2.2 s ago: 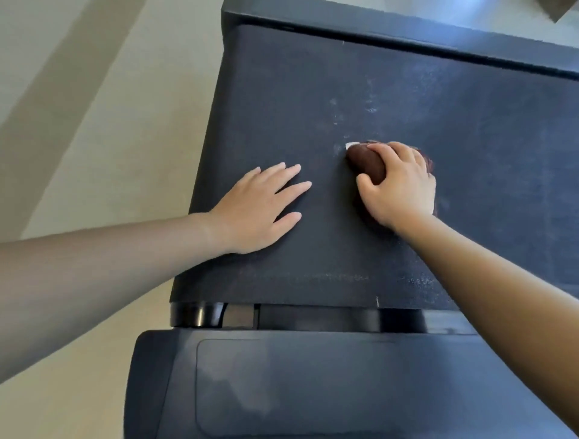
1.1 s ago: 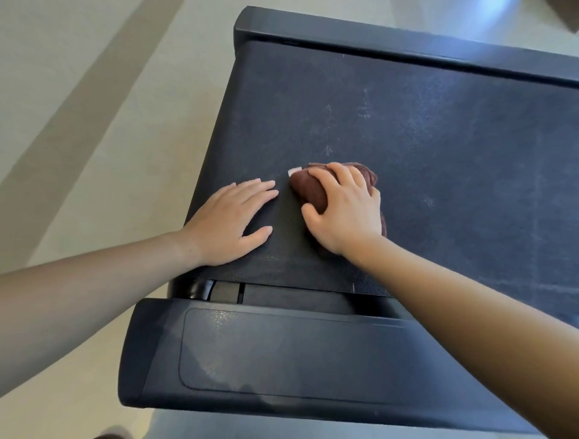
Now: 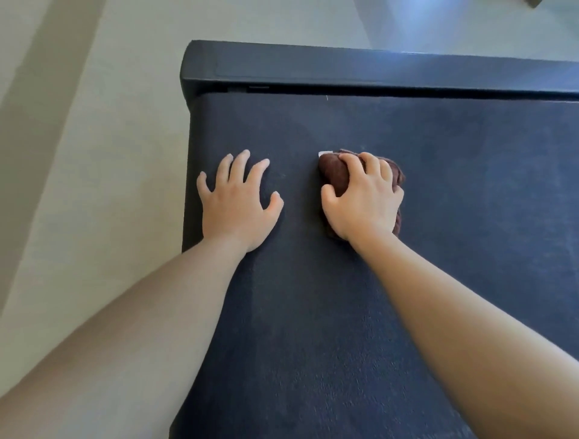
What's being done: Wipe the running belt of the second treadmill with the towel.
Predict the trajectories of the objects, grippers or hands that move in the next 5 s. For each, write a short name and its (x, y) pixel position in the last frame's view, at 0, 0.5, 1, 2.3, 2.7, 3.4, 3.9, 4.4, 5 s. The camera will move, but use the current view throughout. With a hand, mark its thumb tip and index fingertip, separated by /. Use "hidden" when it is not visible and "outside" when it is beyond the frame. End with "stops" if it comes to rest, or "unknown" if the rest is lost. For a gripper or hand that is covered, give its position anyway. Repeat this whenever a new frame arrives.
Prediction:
brown towel with a white tag: (360, 185) (348, 117) (350, 184) (319, 145) (317, 146) (297, 305) (279, 430) (233, 312) (228, 272)
left hand: (275, 190)/(264, 159) (273, 192)/(264, 158) (273, 191)/(263, 158) (261, 183)/(253, 149) (263, 181)/(254, 150) (235, 354)/(220, 298) (184, 393)/(193, 324) (164, 381)/(177, 329) (152, 287)/(164, 266)
right hand: (328, 182)/(341, 154) (320, 111)/(333, 94) (318, 187)/(326, 157) (292, 147)/(296, 120) (291, 147)/(296, 120) (252, 316)/(260, 267) outside/(248, 376) (190, 313)/(206, 267) (192, 266)/(211, 226)

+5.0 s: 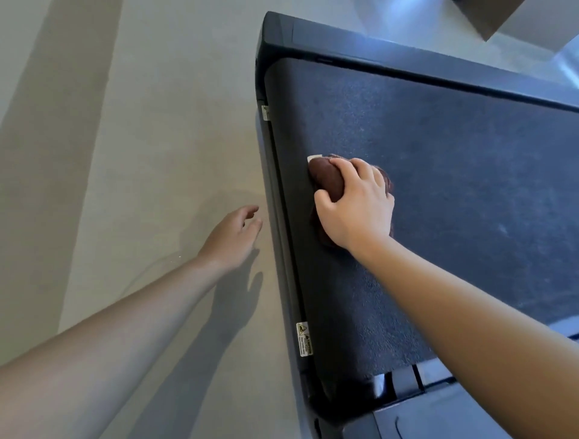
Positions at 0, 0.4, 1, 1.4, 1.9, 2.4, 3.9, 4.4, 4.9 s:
brown towel with a white tag: (349, 192) (332, 140) (315, 84) (314, 79) (328, 147) (350, 266) (453, 303) (326, 304) hidden
left hand: (259, 216)/(259, 203) (232, 215)/(226, 199) (243, 203)/(234, 184) (243, 203)/(234, 184) (239, 239)/(230, 216) (237, 261)/(228, 236) (372, 317)/(354, 268) (212, 349)/(191, 292) unknown
right hand: (321, 185)/(330, 156) (304, 129)/(312, 109) (293, 70)/(299, 57) (292, 68)/(298, 53) (300, 145)/(305, 118) (325, 291)/(321, 247) (422, 317)/(415, 281) (295, 323)/(275, 278) unknown

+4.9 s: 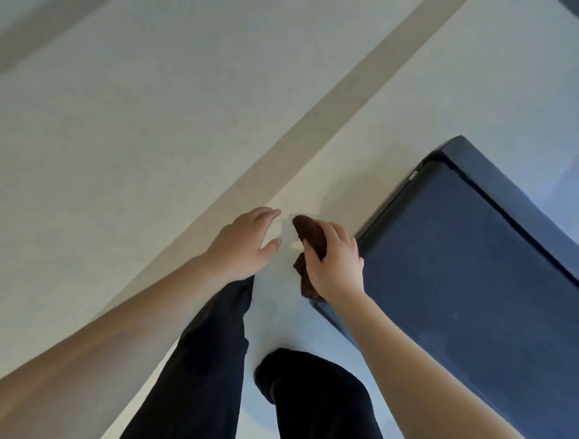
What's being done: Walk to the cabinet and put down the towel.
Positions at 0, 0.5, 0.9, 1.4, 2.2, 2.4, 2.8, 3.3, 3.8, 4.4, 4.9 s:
brown towel with a white tag: (317, 253) outside hidden hidden hidden hidden hidden hidden hidden hidden hidden
left hand: (280, 236)/(279, 204) outside unknown
right hand: (308, 240)/(310, 219) outside unknown

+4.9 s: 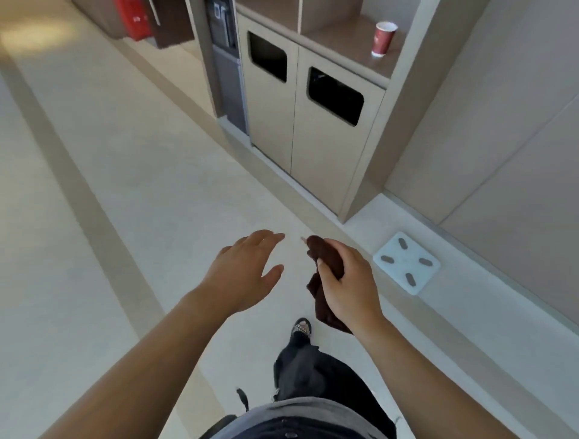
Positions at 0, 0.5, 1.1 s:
brown towel with a white tag: (329, 281) (283, 122) (302, 59)
left hand: (283, 261)/(284, 226) (250, 117)/(245, 102) (284, 43)/(288, 35)
right hand: (322, 258)/(320, 240) (275, 107)/(271, 104) (299, 49)/(303, 44)

